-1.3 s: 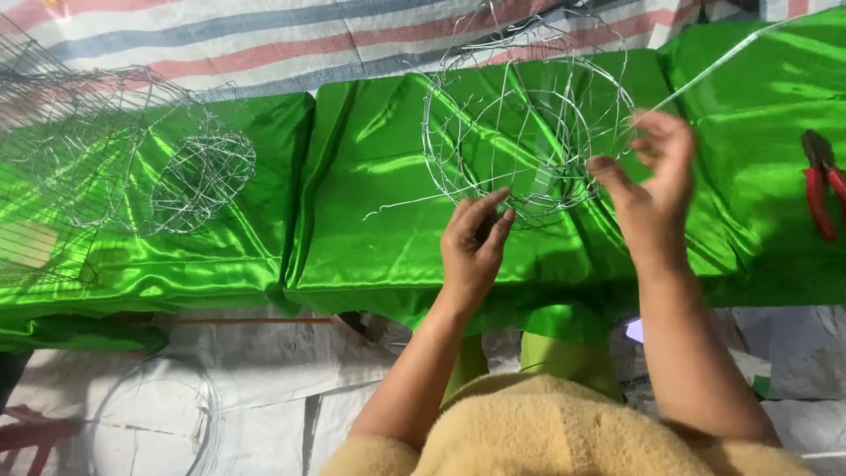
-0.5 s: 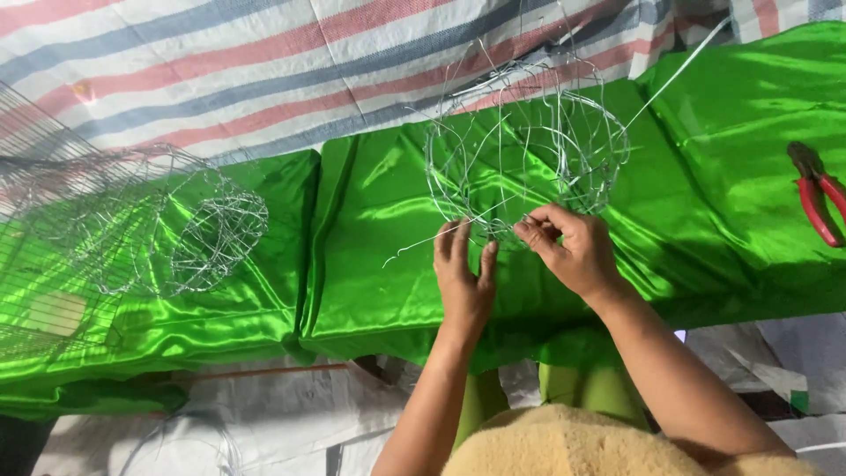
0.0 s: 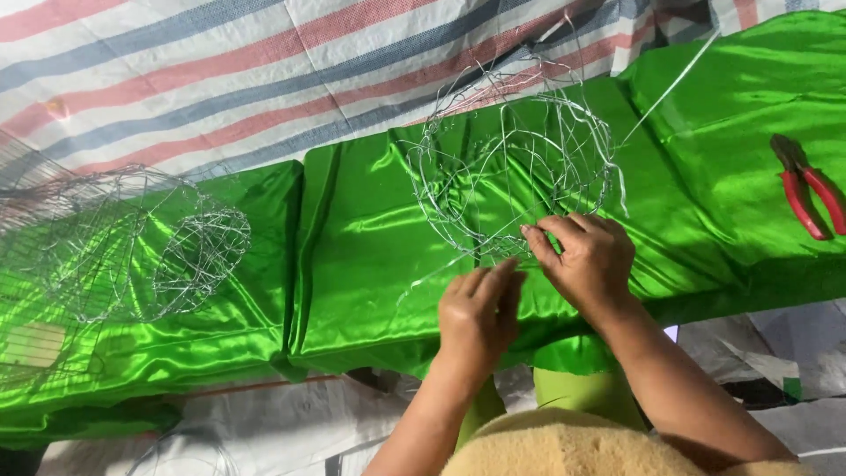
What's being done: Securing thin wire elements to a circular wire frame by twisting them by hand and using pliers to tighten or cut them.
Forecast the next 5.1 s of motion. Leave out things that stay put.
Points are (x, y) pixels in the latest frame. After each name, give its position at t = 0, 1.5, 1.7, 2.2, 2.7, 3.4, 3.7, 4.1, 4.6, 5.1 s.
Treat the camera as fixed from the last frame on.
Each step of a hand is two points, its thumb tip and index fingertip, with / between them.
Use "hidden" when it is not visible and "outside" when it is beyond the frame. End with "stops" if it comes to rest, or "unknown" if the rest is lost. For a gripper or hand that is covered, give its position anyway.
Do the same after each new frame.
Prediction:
circular wire frame with loose wire ends: (513, 161) (522, 160) (522, 161) (526, 153) (523, 155) (527, 152) (528, 154) (530, 148) stops
left hand: (521, 275)/(519, 264) (518, 213)/(528, 186) (511, 209)/(521, 183) (506, 209)/(517, 180) (492, 205)/(510, 174) (496, 211)/(503, 185) (526, 197)/(522, 163) (549, 204)/(533, 203) (508, 232)/(513, 222) (501, 239)/(504, 231)
right hand: (528, 227)/(540, 229) (525, 206)/(537, 193) (524, 215)/(536, 193) (533, 196)/(529, 188) (520, 203)/(531, 203) (524, 196)/(536, 199) (523, 195)/(528, 203) (523, 195)/(529, 200) (510, 206)/(515, 208) (521, 200)/(520, 212)

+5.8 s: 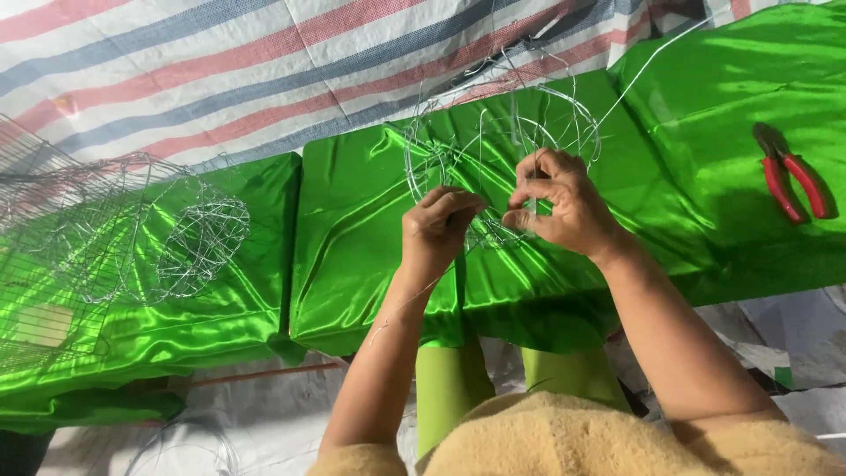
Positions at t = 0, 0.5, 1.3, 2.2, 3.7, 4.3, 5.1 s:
circular wire frame with loose wire ends: (502, 145) (489, 154) (489, 151) (481, 160) (489, 144) (491, 124) (484, 139)
left hand: (483, 201)/(487, 202) (516, 190)/(512, 180) (514, 229)/(502, 236) (528, 232)/(522, 235) (496, 240)/(512, 230) (372, 282)/(361, 260) (492, 218)/(441, 188)
right hand: (499, 218)/(514, 210) (498, 209)/(512, 216) (515, 166)/(523, 190) (508, 112)/(506, 107) (489, 192)/(500, 186) (525, 137)/(526, 126) (504, 166)/(507, 167)

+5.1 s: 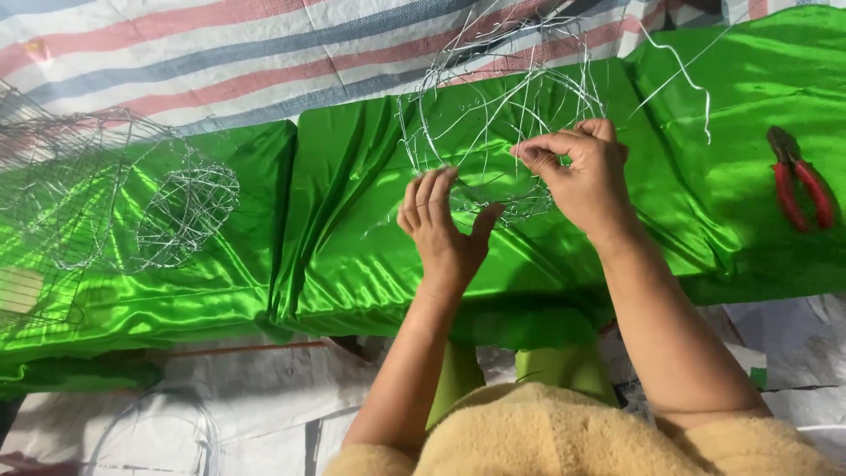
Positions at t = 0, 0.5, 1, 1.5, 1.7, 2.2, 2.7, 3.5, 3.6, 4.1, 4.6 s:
circular wire frame with loose wire ends: (502, 122) (508, 120) (503, 129) (495, 127) (492, 128) (496, 127) (492, 120) (508, 142) (508, 143) (497, 140) (499, 142)
left hand: (503, 206)/(452, 171) (502, 220)/(481, 180) (504, 214)/(475, 210) (506, 213)/(474, 215) (509, 213)/(477, 219) (511, 210)/(480, 218) (497, 230)/(499, 233) (487, 194)/(497, 166) (489, 196)/(499, 166) (477, 201)/(496, 162) (491, 200)/(508, 170)
right hand: (521, 152)/(524, 153) (508, 157)/(516, 155) (497, 171)/(508, 168) (497, 171)/(511, 172) (493, 175)/(513, 174) (496, 161)/(518, 166) (489, 174)/(514, 176) (482, 207)/(504, 180) (477, 216)/(505, 182) (486, 196)/(507, 190) (496, 198)/(508, 194)

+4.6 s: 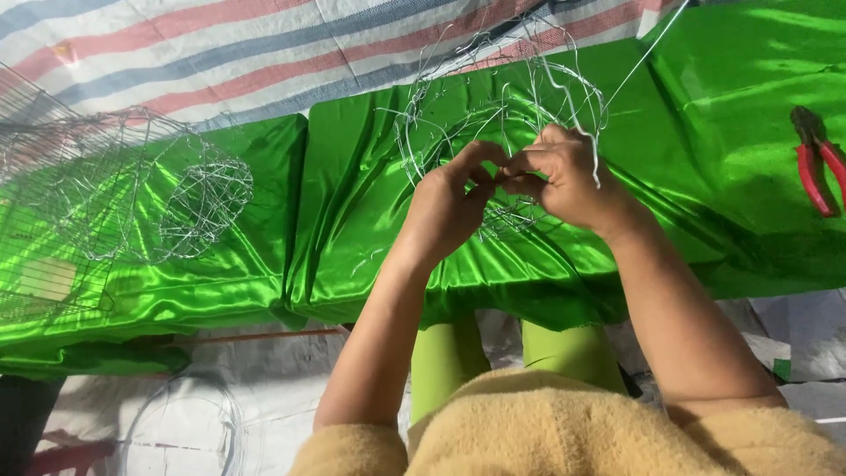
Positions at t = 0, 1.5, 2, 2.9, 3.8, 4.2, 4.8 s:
left hand: (492, 189)/(509, 158) (530, 205)/(524, 196) (503, 220)/(503, 198) (505, 194)/(491, 170) (488, 199)/(470, 178) (502, 201)/(467, 197) (537, 191)/(496, 206)
right hand: (498, 186)/(510, 182) (513, 194)/(507, 180) (499, 178)/(506, 182) (511, 204)/(523, 201) (513, 162)/(520, 164) (526, 140)/(529, 138) (562, 124)/(560, 123)

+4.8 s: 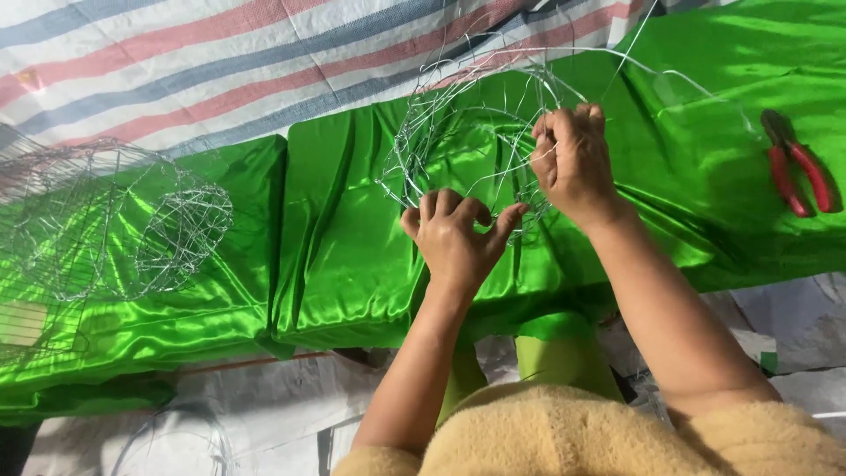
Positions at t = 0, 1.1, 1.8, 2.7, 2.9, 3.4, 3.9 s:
circular wire frame with loose wire ends: (476, 148) (475, 138) (474, 141) (473, 133) (474, 128) stops
left hand: (524, 210)/(484, 226) (518, 216)/(482, 213) (482, 184)/(487, 159) (481, 170)/(453, 121) (477, 171)/(459, 140) (466, 186)/(453, 148) (506, 194)/(475, 172)
right hand: (544, 140)/(542, 139) (525, 126)/(537, 103) (492, 160)/(505, 163) (513, 150)/(517, 148) (510, 182)/(500, 174) (499, 186)/(493, 154) (491, 184)/(482, 141)

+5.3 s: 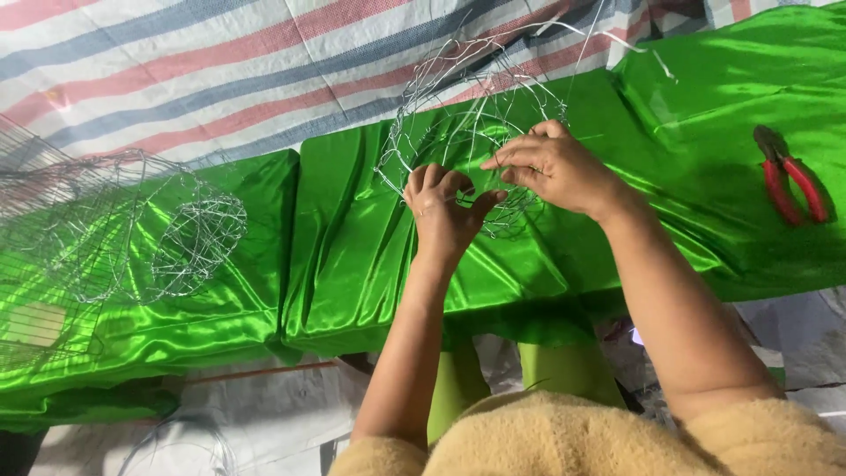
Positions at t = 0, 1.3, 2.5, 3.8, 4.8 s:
circular wire frame with loose wire ends: (473, 140) (478, 126) (489, 119) (495, 114) (497, 111)
left hand: (504, 198)/(470, 192) (487, 207)/(477, 208) (467, 196)/(475, 202) (468, 131)/(444, 87) (481, 187)/(480, 180)
right hand: (502, 180)/(498, 170) (477, 168)/(488, 167) (470, 168)/(476, 173) (485, 172)/(490, 173) (467, 140)/(471, 150)

